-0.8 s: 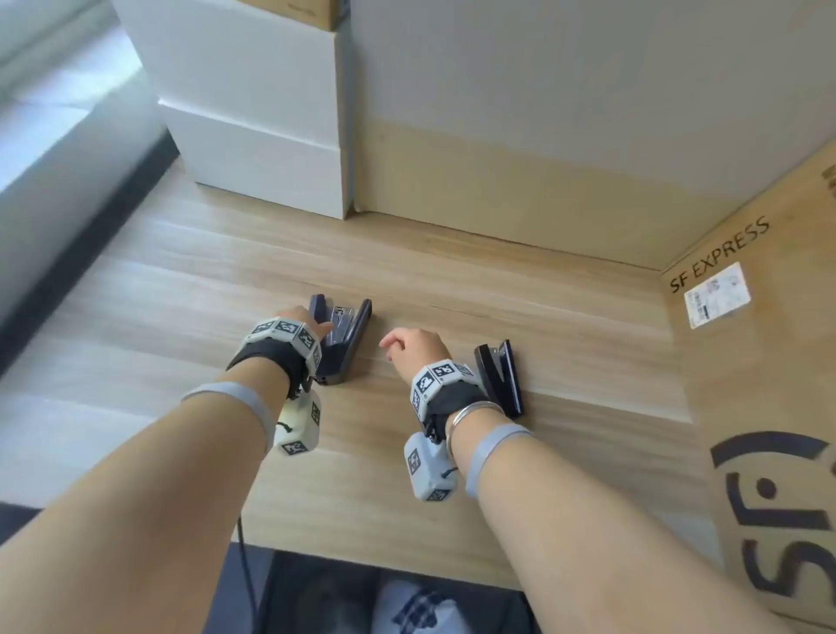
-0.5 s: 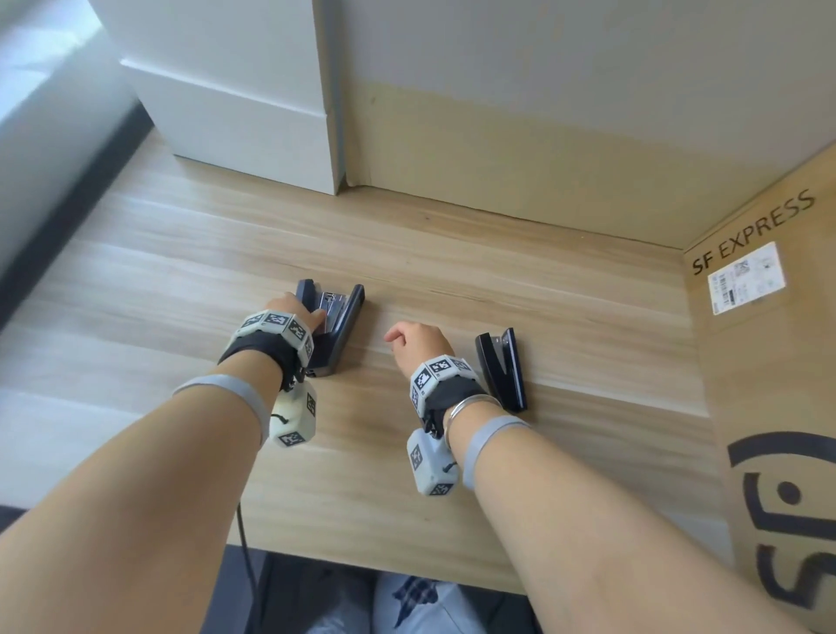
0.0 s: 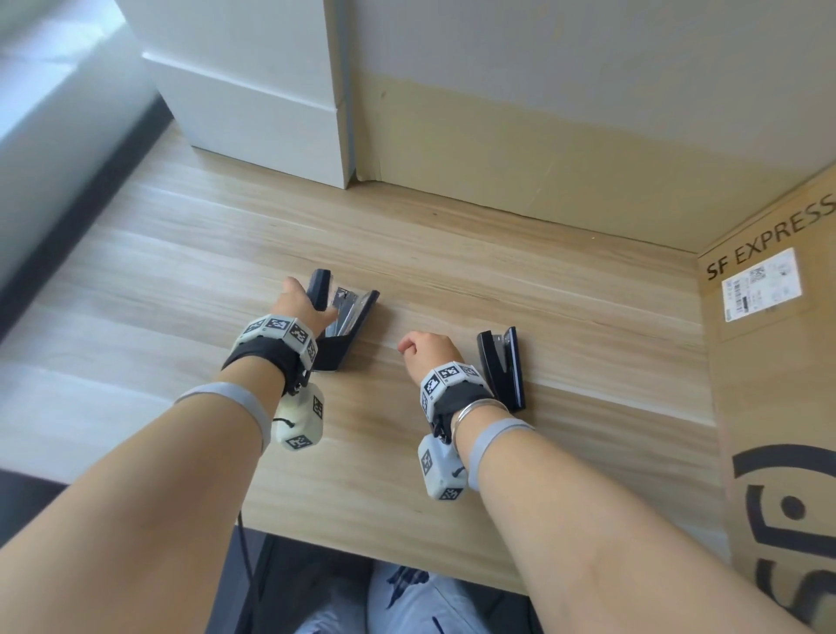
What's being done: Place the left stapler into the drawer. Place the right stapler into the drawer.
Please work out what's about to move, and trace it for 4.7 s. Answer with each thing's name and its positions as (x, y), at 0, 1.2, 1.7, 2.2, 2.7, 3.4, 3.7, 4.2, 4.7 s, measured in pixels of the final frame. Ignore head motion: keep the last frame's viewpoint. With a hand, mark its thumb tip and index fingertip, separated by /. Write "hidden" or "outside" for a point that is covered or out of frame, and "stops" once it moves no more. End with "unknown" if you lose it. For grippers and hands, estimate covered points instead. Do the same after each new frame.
large black stapler: (340, 322) (23, 535) (77, 576) (132, 538) (137, 535) hidden hidden hidden hidden
small black stapler: (502, 367) (502, 367) (502, 367) (502, 367) (502, 367) (502, 367) (494, 360) (482, 349) (300, 388)
left hand: (334, 310)/(304, 302) outside (69, 609)/(41, 595) (128, 559)/(103, 552) (129, 570)/(103, 551) (170, 470)/(171, 461) (273, 398)/(274, 391) (308, 377)/(302, 371) (280, 399)/(278, 398)
right hand: (417, 346)/(395, 348) (244, 437)/(241, 400) (239, 425)/(239, 384) (238, 427)/(240, 384) (241, 428)/(241, 385) (320, 404)/(317, 373) (461, 358)/(459, 324) (475, 372)/(507, 318) (290, 417)/(321, 360)

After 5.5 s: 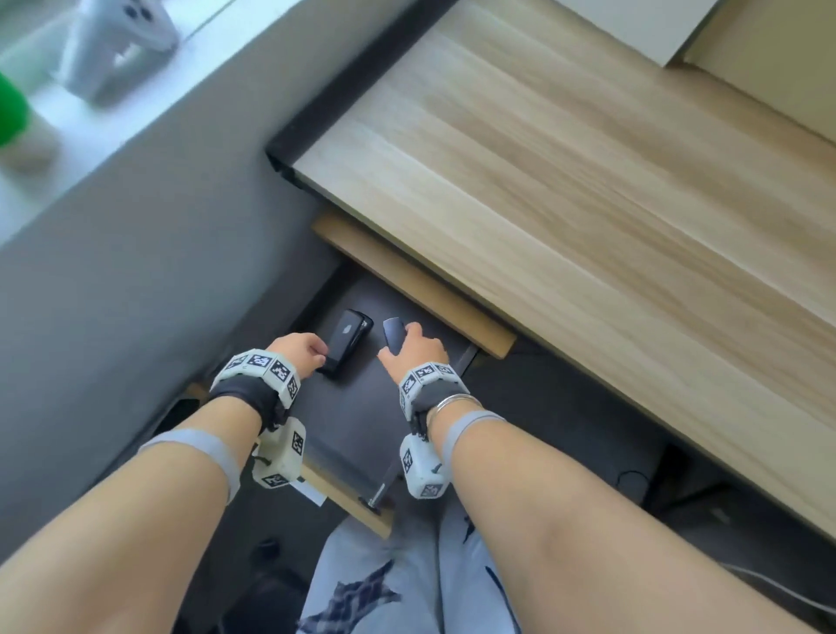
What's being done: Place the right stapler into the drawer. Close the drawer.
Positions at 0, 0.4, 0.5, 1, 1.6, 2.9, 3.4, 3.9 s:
large black stapler: (345, 341) (345, 341) (345, 341) (345, 341) (345, 341) (369, 307) hidden hidden
small black stapler: (395, 337) (399, 365) (397, 367) (396, 368) (394, 368) (424, 330) hidden hidden
gray drawer with wooden front: (350, 397) (350, 397) (350, 397) (350, 397) (350, 397) (359, 365) (382, 330) (387, 311)
left hand: (320, 358)/(327, 353) (323, 365)/(329, 363) (324, 365)/(330, 363) (327, 369)/(332, 368) (300, 390)/(307, 388) (324, 408)/(315, 415) (379, 327)/(350, 331) (403, 296)/(376, 296)
right hand: (385, 348)/(406, 332) (390, 358)/(417, 354) (389, 361)/(417, 357) (388, 362)/(416, 361) (429, 321)/(424, 324) (551, 267)/(553, 229) stops

